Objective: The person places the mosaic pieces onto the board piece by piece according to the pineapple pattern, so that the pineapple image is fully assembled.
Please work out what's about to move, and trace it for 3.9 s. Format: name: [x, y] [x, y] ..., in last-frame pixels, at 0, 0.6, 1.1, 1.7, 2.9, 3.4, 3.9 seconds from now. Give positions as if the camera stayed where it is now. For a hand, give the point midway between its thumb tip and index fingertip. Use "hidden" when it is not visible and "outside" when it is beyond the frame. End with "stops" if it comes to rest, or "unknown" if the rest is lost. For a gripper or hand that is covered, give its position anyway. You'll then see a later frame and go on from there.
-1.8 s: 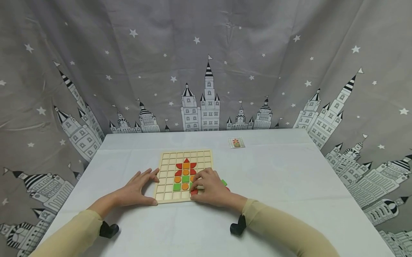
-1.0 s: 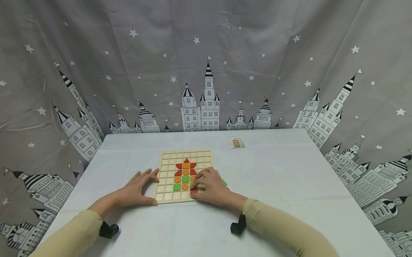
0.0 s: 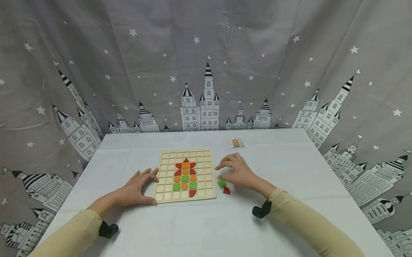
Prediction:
green square tile: [221, 183] [221, 183] [221, 184] [222, 184] [223, 181] [204, 183] [185, 192]
right hand: [210, 174] [217, 181] [216, 183] [216, 182] [217, 180] [198, 183] [180, 192]

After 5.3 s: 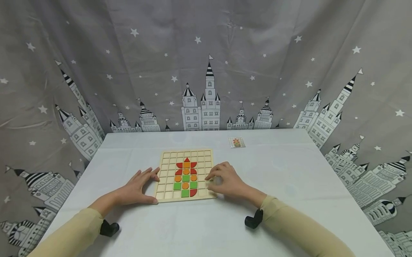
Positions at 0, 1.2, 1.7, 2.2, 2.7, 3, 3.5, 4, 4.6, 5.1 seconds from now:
red quarter-circle tile: hidden [227, 190] [227, 189] [228, 189] [228, 189] [227, 189] [227, 189] [227, 186] [226, 186] [211, 183]
right hand: [200, 183] [219, 189] [218, 189] [221, 188] [222, 188] [222, 189] [220, 189] [219, 187] [221, 187] [206, 184]

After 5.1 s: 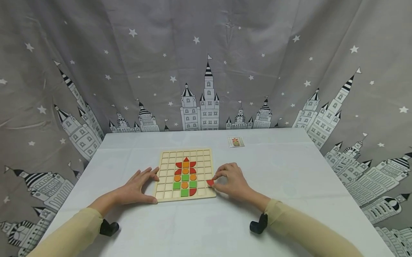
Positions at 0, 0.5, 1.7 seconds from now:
red quarter-circle tile: [210, 183] [183, 192] [176, 193]
right hand: [206, 183] [178, 191] [170, 193]

